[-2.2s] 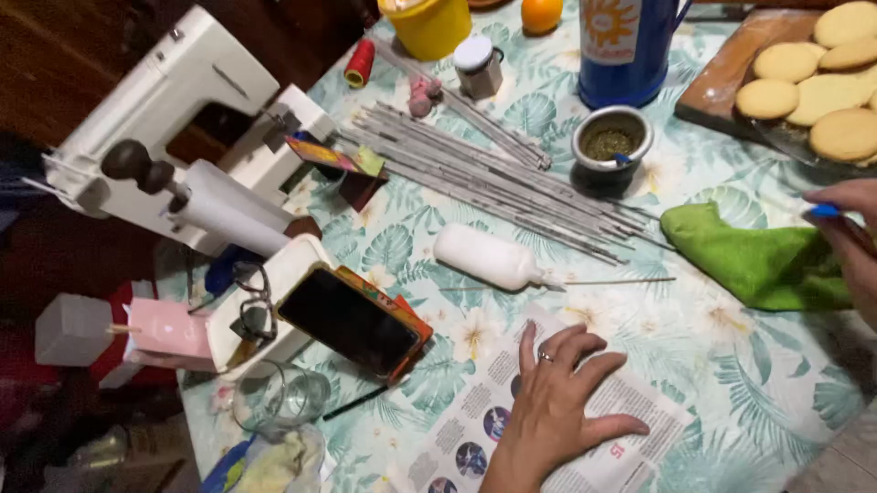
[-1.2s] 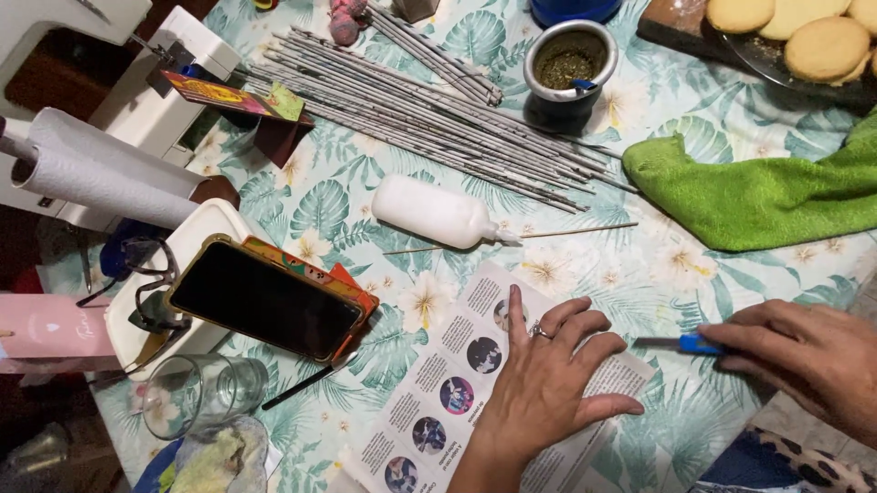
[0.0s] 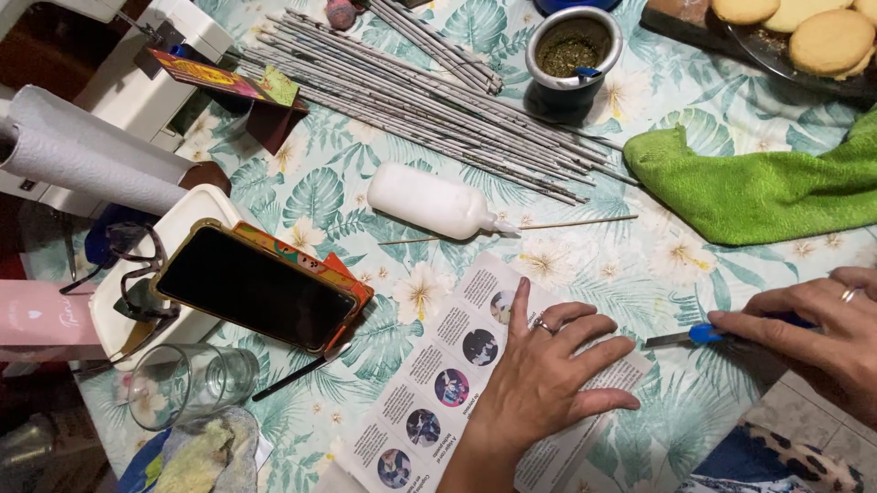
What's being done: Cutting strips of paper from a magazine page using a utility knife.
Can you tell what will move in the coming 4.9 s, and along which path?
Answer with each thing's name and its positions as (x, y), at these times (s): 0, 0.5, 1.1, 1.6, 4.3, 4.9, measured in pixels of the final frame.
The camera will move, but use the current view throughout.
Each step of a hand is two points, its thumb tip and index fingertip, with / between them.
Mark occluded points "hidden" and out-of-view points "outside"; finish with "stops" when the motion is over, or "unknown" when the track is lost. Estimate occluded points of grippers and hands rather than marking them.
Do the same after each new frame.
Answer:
blue utility knife: (707, 333) (702, 340) (704, 342) (698, 347) (670, 329) (666, 337)
newspaper sheet with round photos: (463, 415) (462, 417) (463, 417) (462, 418) (414, 489) (432, 468)
left hand: (638, 408)/(628, 344) (638, 410)/(628, 346) (640, 411)/(627, 347) (638, 411)/(625, 351) (613, 352)/(539, 256) (626, 344)/(530, 251)
right hand: (764, 346)/(716, 314) (746, 351)/(707, 318) (753, 351)/(708, 321) (749, 353)/(701, 325) (718, 328)/(667, 310) (699, 340)/(661, 320)

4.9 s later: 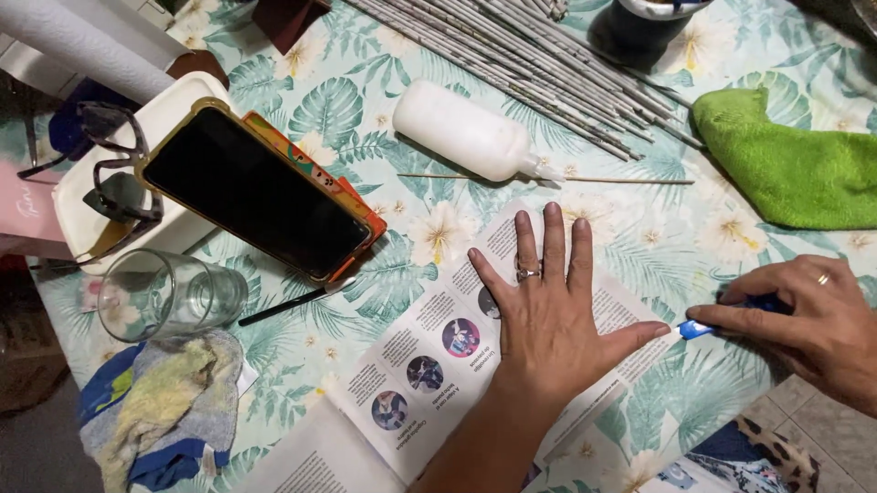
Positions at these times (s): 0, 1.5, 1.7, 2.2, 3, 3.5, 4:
blue utility knife: (699, 327) (583, 423) (587, 413) (634, 366) (595, 402) (675, 361) (716, 336)
newspaper sheet with round photos: (438, 431) (417, 430) (390, 444) (406, 433) (423, 410) (416, 426) (431, 422)
left hand: (668, 329)/(581, 215) (625, 336)/(567, 242) (496, 421)/(458, 360) outside/(455, 427) (477, 476)/(470, 408) outside/(465, 424) (474, 489)/(473, 418)
right hand: (736, 335)/(697, 310) (621, 444)/(587, 405) (625, 429)/(589, 392) (663, 376)/(639, 348) (631, 423)/(605, 384) (710, 369)/(691, 340) (753, 344)/(735, 321)

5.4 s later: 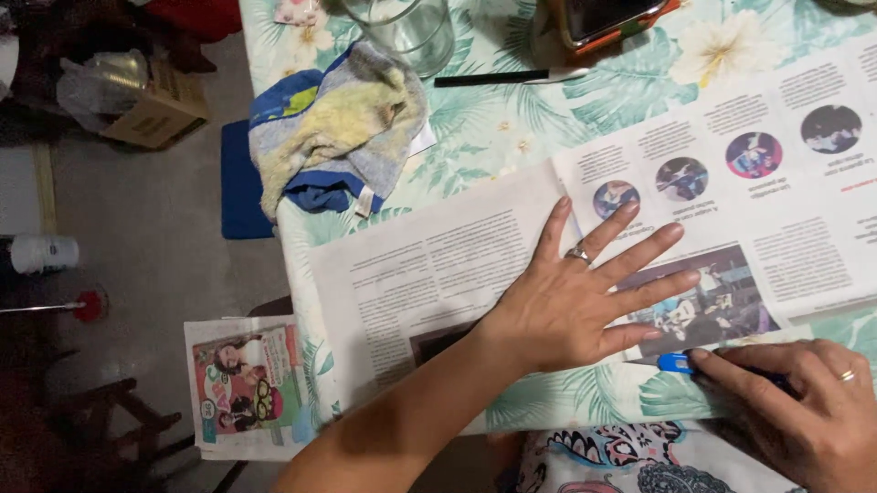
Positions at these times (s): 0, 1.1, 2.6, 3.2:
blue utility knife: (678, 363) (654, 365) (550, 381) (479, 387)
newspaper sheet with round photos: (610, 263) (615, 254) (502, 282) (450, 287)
left hand: (656, 335)/(695, 273) (602, 349)/(646, 294) (461, 368)/(494, 321) (454, 363)/(483, 320)
right hand: (722, 387)/(699, 355) (677, 417)/(675, 352) (566, 425)/(556, 363) (506, 446)/(489, 386)

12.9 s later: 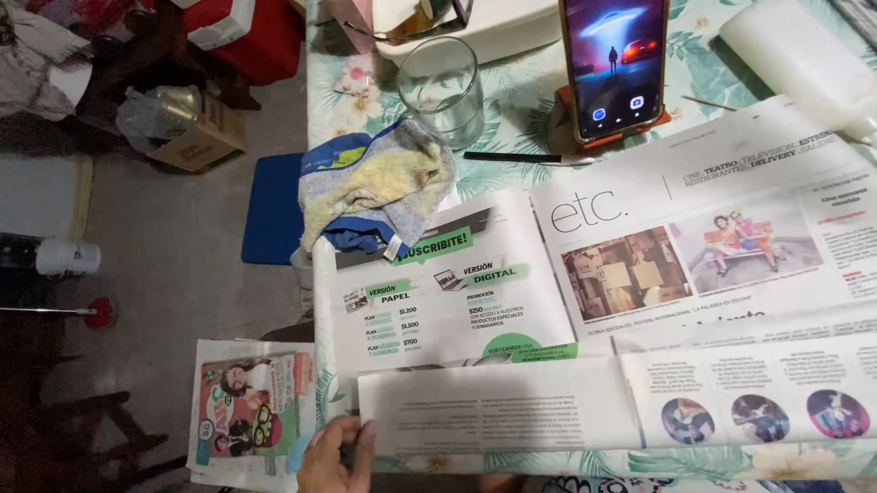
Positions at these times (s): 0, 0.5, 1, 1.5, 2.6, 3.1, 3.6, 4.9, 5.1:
newspaper sheet with round photos: (630, 404) (625, 411) (608, 395) (608, 412) hidden hidden (627, 404) (616, 422) (617, 422)
left hand: (371, 426)/(363, 428) (642, 446)/(609, 387) (620, 399)/(586, 340) (603, 382)/(589, 365) (617, 360)/(606, 380) (620, 367)/(602, 382) (619, 387)/(609, 368) (600, 395)/(596, 378) (602, 395)/(605, 382)

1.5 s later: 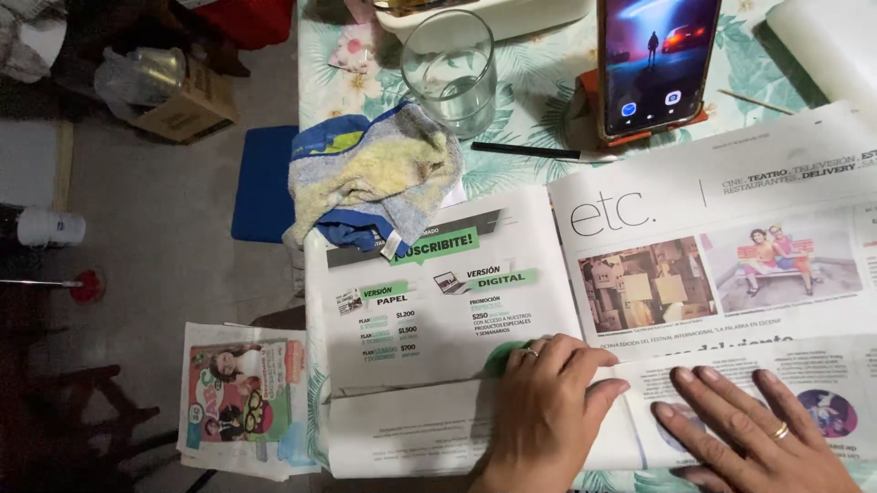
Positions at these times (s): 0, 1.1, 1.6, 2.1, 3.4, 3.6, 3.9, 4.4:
newspaper sheet with round photos: (628, 418) hidden hidden (653, 413) (638, 431) stops
left hand: (625, 386)/(612, 367) (640, 363)/(625, 382) (646, 372)/(623, 385) (646, 394)/(637, 373) (623, 400)/(620, 383) (625, 401)/(631, 388) stops
right hand: (677, 471)/(663, 404) (770, 29)/outside (701, 296)/(690, 233) (715, 392)/(689, 362) (708, 403)/(693, 400) (702, 401)/(697, 398) (703, 404)/(694, 403) (701, 401)/(697, 406)

